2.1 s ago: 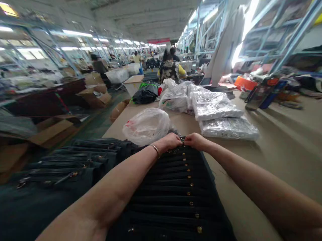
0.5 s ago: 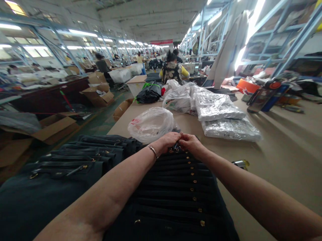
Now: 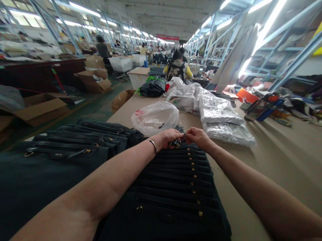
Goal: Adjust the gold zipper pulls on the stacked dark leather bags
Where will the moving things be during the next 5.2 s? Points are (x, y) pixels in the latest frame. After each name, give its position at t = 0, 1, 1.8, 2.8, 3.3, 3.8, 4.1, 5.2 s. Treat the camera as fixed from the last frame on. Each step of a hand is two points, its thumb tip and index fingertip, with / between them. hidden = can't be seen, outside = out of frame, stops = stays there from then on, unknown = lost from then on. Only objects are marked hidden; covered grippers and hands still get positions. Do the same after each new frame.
bunch of gold and dark leather zipper pulls: (176, 143) (184, 143) (176, 144) (181, 146) (182, 147) (177, 147) (177, 147) (178, 154)
left hand: (185, 135)/(183, 140) (187, 145)/(186, 147) (183, 139)/(182, 142) (185, 147)/(183, 149) (184, 148)/(183, 151) (181, 148)/(180, 149) (187, 141)/(186, 144) (194, 147)/(190, 151)
right hand: (185, 136)/(186, 136) (193, 147)/(190, 148) (181, 145)/(181, 145) (190, 148)/(188, 149) (192, 149)/(190, 150) (192, 147)/(191, 148) (180, 153)/(183, 150) (194, 149)/(195, 149)

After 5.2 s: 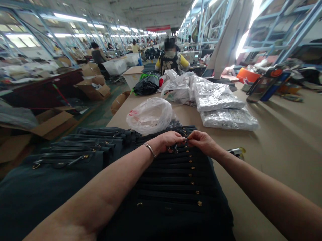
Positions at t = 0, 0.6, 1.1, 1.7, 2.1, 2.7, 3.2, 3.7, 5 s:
bunch of gold and dark leather zipper pulls: (173, 148) (179, 145) (177, 146) (169, 147) (175, 146) (175, 152) (179, 152) (180, 152) (177, 153)
left hand: (188, 139)/(184, 144) (183, 145)/(181, 148) (181, 146)/(180, 148) (177, 143)/(176, 145) (184, 136)/(183, 139) (184, 141)/(184, 146) (185, 150)/(183, 153) (184, 151)/(184, 154) (187, 142)/(184, 143)
right hand: (188, 141)/(189, 140) (190, 145)/(188, 147) (190, 145)/(187, 147) (188, 142)/(187, 144) (178, 154)/(179, 150) (191, 147)/(194, 147) (192, 150)/(189, 151) (193, 151)/(190, 153) (192, 146)/(193, 142)

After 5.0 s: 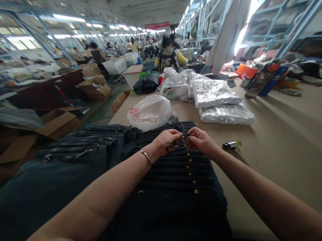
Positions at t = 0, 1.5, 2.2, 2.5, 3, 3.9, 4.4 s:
bunch of gold and dark leather zipper pulls: (174, 145) (173, 150) (172, 151) (173, 155) (176, 154) (173, 150) (175, 152)
left hand: (183, 135)/(180, 136) (181, 148)/(179, 149) (184, 140)/(181, 144) (188, 146)/(184, 148) (184, 152)/(183, 154) (182, 137)/(184, 144) (186, 143)/(184, 147)
right hand: (187, 138)/(188, 135) (193, 149)/(191, 150) (179, 149)/(183, 149) (186, 147)/(190, 146) (193, 154)/(189, 154) (174, 156)/(178, 153) (183, 148)/(182, 149)

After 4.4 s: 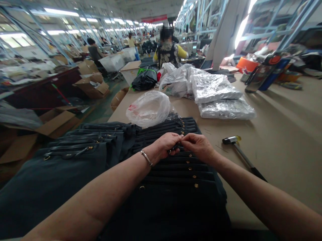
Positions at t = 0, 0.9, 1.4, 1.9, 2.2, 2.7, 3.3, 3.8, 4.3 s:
bunch of gold and dark leather zipper pulls: (174, 148) (181, 153) (175, 150) (176, 145) (177, 155) (180, 161) (178, 156) stops
left hand: (185, 138)/(183, 142) (185, 151)/(183, 155) (183, 134)/(182, 140) (181, 134)/(181, 139) (187, 148)/(185, 151) (186, 160)/(184, 164) (185, 145)/(184, 153) (181, 139)/(182, 146) (173, 136)/(176, 142)
right hand: (182, 143)/(182, 145) (195, 154)/(192, 156) (172, 159)/(175, 155) (182, 152)/(186, 151) (189, 154)/(193, 153) (193, 160)/(190, 163) (182, 162)/(182, 161) (175, 161)/(177, 150) (176, 158)/(175, 151)

